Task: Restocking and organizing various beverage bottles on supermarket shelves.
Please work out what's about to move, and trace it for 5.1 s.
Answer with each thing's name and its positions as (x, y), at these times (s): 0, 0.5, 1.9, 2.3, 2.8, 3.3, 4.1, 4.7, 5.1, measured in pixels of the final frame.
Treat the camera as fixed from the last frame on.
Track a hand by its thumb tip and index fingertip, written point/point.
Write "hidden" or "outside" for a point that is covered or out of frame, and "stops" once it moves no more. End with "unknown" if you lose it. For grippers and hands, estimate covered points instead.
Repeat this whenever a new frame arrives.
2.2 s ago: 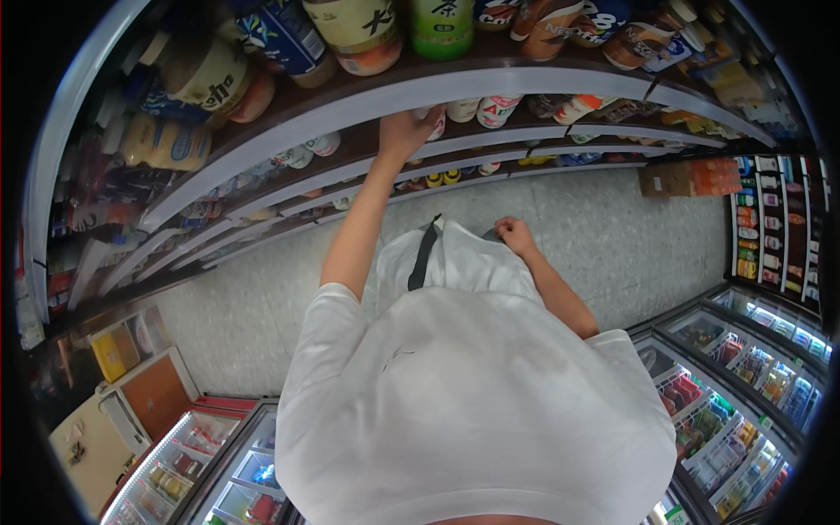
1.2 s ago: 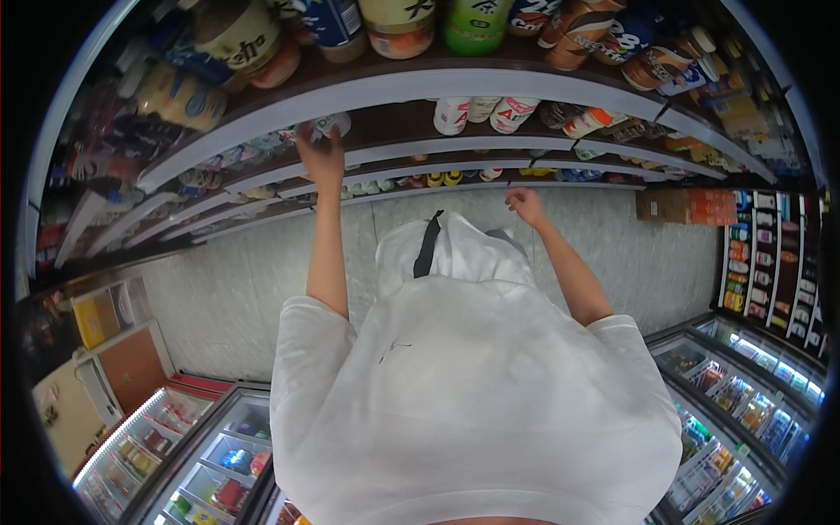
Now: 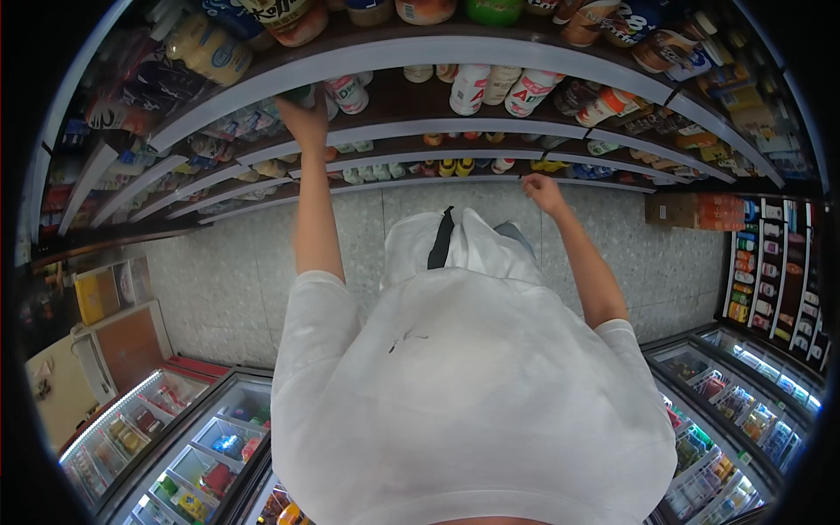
white AD milk bottle with green cap: (302, 97) (334, 121) (435, 86) stops
clear bottle with white cap: hidden hidden (289, 114) (276, 118) (320, 146) (391, 98) (406, 90) (435, 75) (435, 75)
left hand: (321, 84)/(291, 82) (360, 117)/(331, 106) (292, 91)/(280, 81) (289, 100)/(260, 99) (328, 128)/(310, 124) (388, 79)/(383, 74) (394, 118)/(467, 117) outside outside
right hand: (524, 184)/(522, 181) (524, 198)/(522, 194) (516, 201)/(517, 197) (512, 212)/(513, 208) (502, 208)/(502, 203) (511, 216)/(512, 215) (511, 131)/(493, 109) (727, 358)/(716, 363) unknown

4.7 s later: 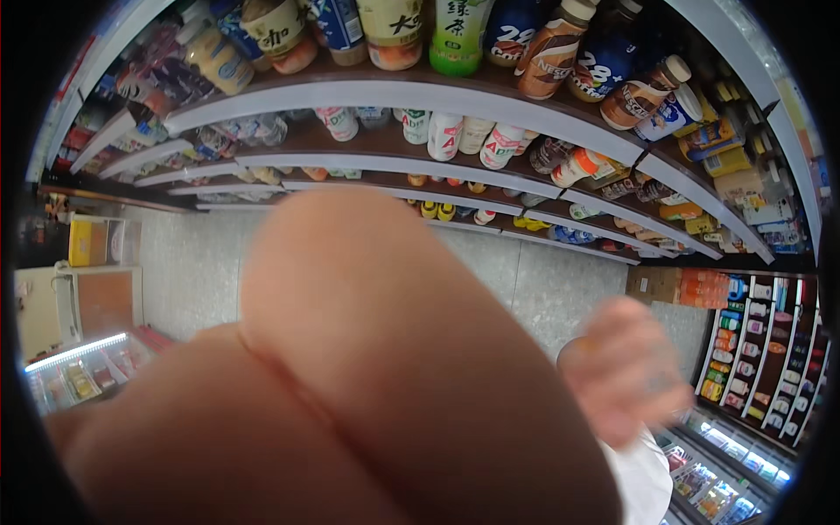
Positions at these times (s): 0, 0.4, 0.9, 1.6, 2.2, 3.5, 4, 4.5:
clear bottle with purple label: hidden hidden (227, 127) (260, 134) (279, 149) (380, 135) (372, 132) (372, 132)
clear bottle with pale green label: hidden hidden hidden hidden hidden hidden (264, 126) (285, 128)
left hand: (236, 504)/(268, 480) (160, 522)/outside (233, 146)/(251, 143) (282, 127)/(246, 115) (300, 167)/(282, 137) (303, 106)/(300, 97) (294, 126)/(288, 109) (318, 127)/(315, 110)

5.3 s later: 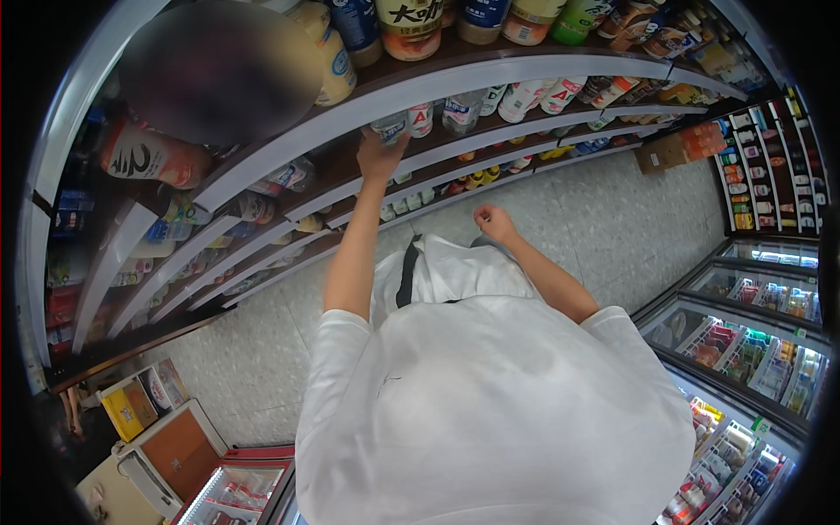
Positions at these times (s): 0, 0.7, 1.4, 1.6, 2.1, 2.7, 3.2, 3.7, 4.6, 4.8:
clear bottle with white cap and blue lettering: (295, 175) (295, 175) (296, 160) (325, 148) (355, 135) (347, 143) (347, 138) (344, 141) (305, 256) (315, 267)
white and pink AD milk bottle: (562, 94) (562, 94) (562, 94) (562, 94) (562, 94) (562, 94) (562, 94) (571, 109) (336, 163) (341, 141)
left hand: (412, 135)/(371, 123) (320, 179)/(289, 181) (315, 158)/(271, 173) (344, 151)/(309, 158) (367, 139)/(329, 139) (365, 138)/(323, 136) (365, 136)/(323, 134) (363, 138)/(317, 131) (324, 249)/(291, 264) (332, 260)/(301, 274)
right hand: (475, 216)/(476, 214) (485, 219)/(484, 218) (487, 215)/(487, 210) (490, 209)/(492, 206) (472, 200)/(472, 195) (579, 70)/(592, 67) (569, 73)/(580, 59) (579, 120)/(598, 113) (368, 176)/(359, 159) (360, 151)/(348, 134)

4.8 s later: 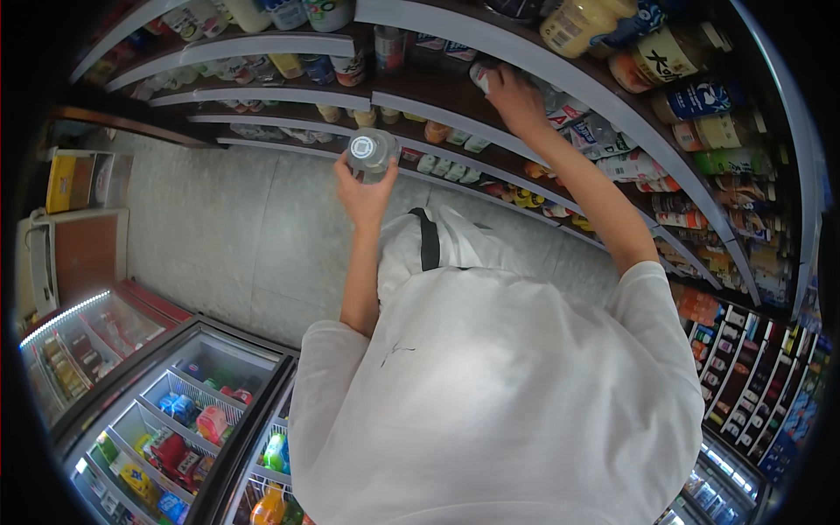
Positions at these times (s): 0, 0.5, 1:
clear bottle with white cap and blue lettering: (370, 154) (412, 119) (501, 95)
left hand: (394, 159)/(352, 150) (432, 134)/(393, 111) (514, 110)/(490, 77)
right hand: (488, 97)/(493, 78) (505, 81)/(505, 64) (548, 203)/(555, 191)

